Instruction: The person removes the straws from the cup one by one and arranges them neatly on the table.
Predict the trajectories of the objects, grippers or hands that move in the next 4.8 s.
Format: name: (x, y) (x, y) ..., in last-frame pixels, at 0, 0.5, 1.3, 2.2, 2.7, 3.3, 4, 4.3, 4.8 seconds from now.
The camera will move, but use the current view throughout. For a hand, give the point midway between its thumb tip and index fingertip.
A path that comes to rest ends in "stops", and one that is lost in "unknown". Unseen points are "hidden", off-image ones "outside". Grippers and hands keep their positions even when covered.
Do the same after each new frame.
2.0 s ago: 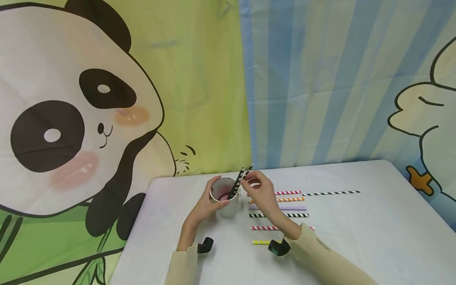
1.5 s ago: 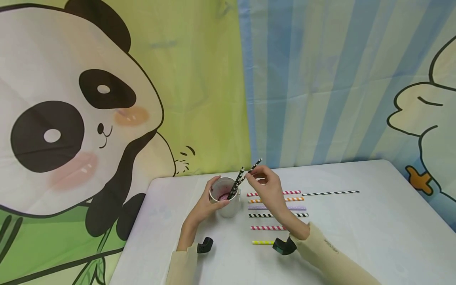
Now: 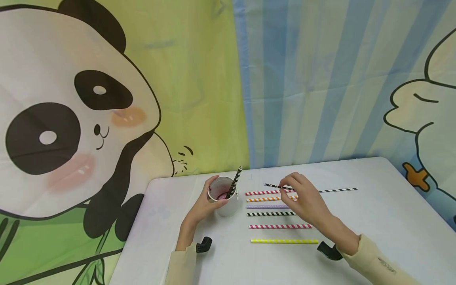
black straw with white patterns: (284, 188) (307, 194) (331, 198) stops
right hand: (280, 191) (301, 198) (321, 200) (324, 201) (324, 201) (319, 199) (290, 204) (270, 203) (244, 193)

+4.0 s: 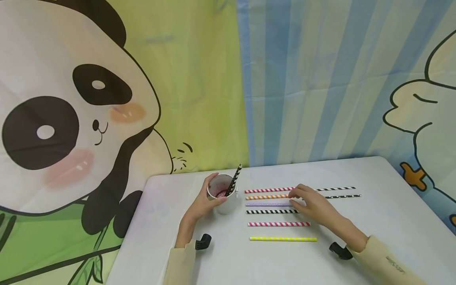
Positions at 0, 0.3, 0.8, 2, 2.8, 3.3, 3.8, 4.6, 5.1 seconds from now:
black and white striped straw: (234, 180) (234, 180) (234, 180) (235, 180) (251, 173) (269, 170) (285, 186) (327, 199) (334, 203)
right hand: (289, 202) (270, 201) (244, 191) (235, 181) (251, 173) (269, 172) (285, 188) (316, 205) (324, 206)

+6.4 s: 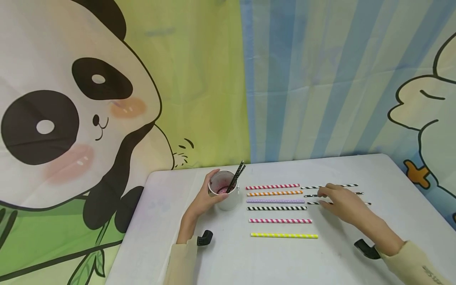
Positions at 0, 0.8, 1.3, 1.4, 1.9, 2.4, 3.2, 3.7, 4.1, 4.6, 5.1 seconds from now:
black dotted straw: (237, 178) (237, 178) (237, 178) (237, 178) (237, 179) (241, 177) (249, 172) (260, 169) (271, 173) (277, 181) (286, 187)
right hand: (318, 203) (256, 193) (239, 181) (238, 180) (236, 180) (240, 177) (252, 171) (264, 169) (275, 173) (279, 179) (288, 186)

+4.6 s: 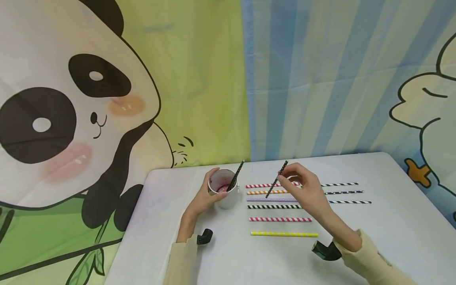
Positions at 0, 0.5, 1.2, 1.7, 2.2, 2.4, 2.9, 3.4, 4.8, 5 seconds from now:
black dotted straw: (276, 180) (286, 186) (308, 192) (323, 207) (334, 209) (336, 209) stops
right hand: (278, 178) (287, 185) (303, 198) (314, 211) (323, 212) (324, 213) (325, 211) (325, 211) (288, 203) (280, 202)

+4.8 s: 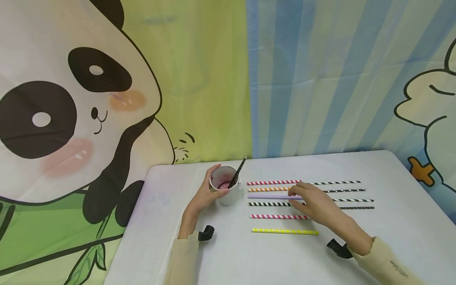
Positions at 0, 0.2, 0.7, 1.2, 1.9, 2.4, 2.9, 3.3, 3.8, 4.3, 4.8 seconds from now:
black dotted straw: (238, 173) (238, 173) (238, 173) (238, 173) (237, 173) (239, 171) (244, 168) (250, 167) (267, 162) (276, 168) (286, 176)
right hand: (289, 201) (281, 200) (261, 191) (245, 180) (236, 175) (238, 171) (244, 168) (251, 166) (269, 164) (277, 169) (285, 177)

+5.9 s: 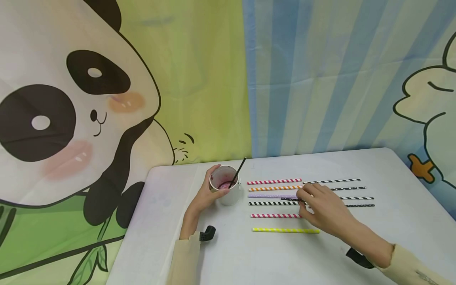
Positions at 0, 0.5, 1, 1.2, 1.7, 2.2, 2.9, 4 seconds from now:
black dotted straw: (305, 201) (331, 210) (348, 213) (350, 215) (351, 215) (351, 216) (350, 215) (347, 207)
right hand: (302, 203) (324, 213) (341, 216) (341, 218) (340, 219) (341, 219) (341, 216) (328, 209)

